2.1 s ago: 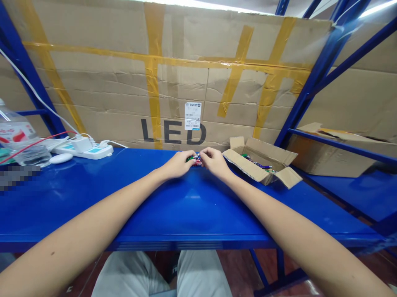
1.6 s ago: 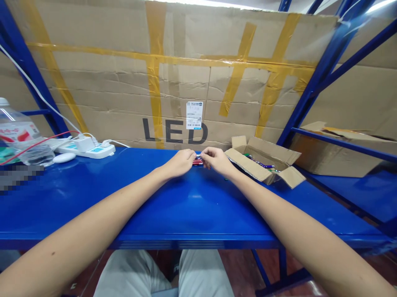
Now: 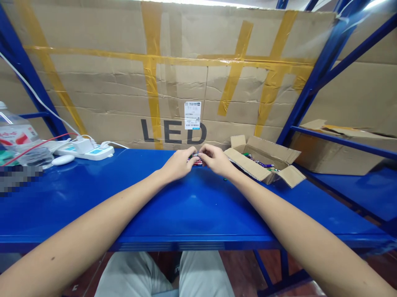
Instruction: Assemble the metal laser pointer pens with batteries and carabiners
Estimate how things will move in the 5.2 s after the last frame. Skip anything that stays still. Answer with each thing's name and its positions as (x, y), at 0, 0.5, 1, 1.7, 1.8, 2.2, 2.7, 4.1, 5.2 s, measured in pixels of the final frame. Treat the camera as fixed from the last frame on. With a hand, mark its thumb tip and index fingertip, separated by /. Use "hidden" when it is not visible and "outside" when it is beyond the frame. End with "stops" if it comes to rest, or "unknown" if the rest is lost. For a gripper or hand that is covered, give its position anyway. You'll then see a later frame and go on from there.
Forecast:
green end cap with carabiner: (226, 179) (226, 179) (226, 179) (226, 179) (226, 179) (226, 179) (223, 177) (199, 159) (201, 157)
right hand: (199, 154)/(201, 157) (199, 156)/(201, 160) (198, 155)/(208, 156) (203, 160)/(211, 157) (203, 160)/(210, 158) (210, 153)/(211, 160) (222, 181)/(228, 182) (199, 162)/(192, 157) (202, 157)/(202, 161)

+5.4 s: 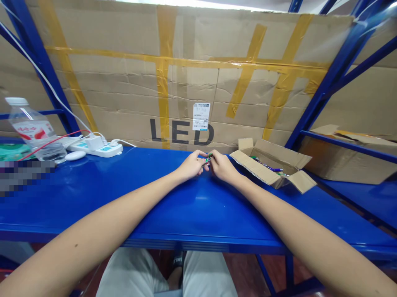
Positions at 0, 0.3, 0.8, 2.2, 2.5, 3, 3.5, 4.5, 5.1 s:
left hand: (204, 159)/(208, 157) (204, 160)/(207, 156) (205, 161)/(205, 158) (190, 139)/(200, 153) (193, 141)/(201, 154) (191, 139)/(202, 155) (187, 139)/(201, 154) (186, 137)/(199, 148) (187, 137)/(201, 148)
right hand: (211, 157)/(208, 161) (211, 163)/(204, 156) (213, 164)/(203, 151) (208, 161)/(210, 160) (207, 160)/(209, 165) (207, 158)/(205, 164) (209, 158)/(207, 163) stops

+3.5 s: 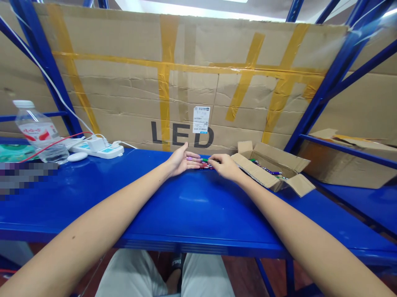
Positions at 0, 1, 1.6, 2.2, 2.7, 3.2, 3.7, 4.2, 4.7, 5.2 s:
green laser pointer pen: (208, 161) (210, 158) (210, 158) (210, 158) (211, 160) (214, 157) (212, 157) (215, 156) stops
left hand: (187, 142)/(201, 156) (186, 139)/(198, 150) (187, 140)/(201, 150) (188, 143)/(202, 152) (190, 144)/(203, 152) (179, 137)/(193, 145) (182, 139)/(196, 146) (185, 140)/(199, 149) stops
right hand: (208, 160)/(206, 165) (211, 159)/(208, 163) (211, 158)/(208, 163) (211, 160)/(211, 164) (212, 160)/(211, 164) (214, 158)/(212, 160) (212, 157)/(211, 161) (214, 155)/(215, 162) (215, 155)/(216, 160) (217, 153)/(218, 159)

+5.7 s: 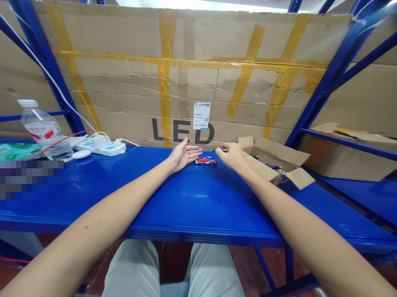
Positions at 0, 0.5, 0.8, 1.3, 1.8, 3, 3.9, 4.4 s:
green laser pointer pen: (219, 149) (213, 153) (208, 155) (208, 153) (204, 153) (203, 156) (204, 154) (202, 160)
left hand: (187, 137)/(201, 146) (189, 136)/(200, 146) (206, 157)/(206, 155) (199, 157)/(201, 155) (198, 149)/(198, 149) (196, 155)/(196, 157) (202, 141)/(206, 150) (199, 145)/(203, 155)
right hand: (218, 149)/(218, 155) (215, 152)/(216, 159) (210, 155)/(207, 158) (217, 154)/(215, 152) (216, 153)/(212, 150) (214, 156)/(211, 156) (207, 154)/(203, 156) (207, 162)/(203, 161)

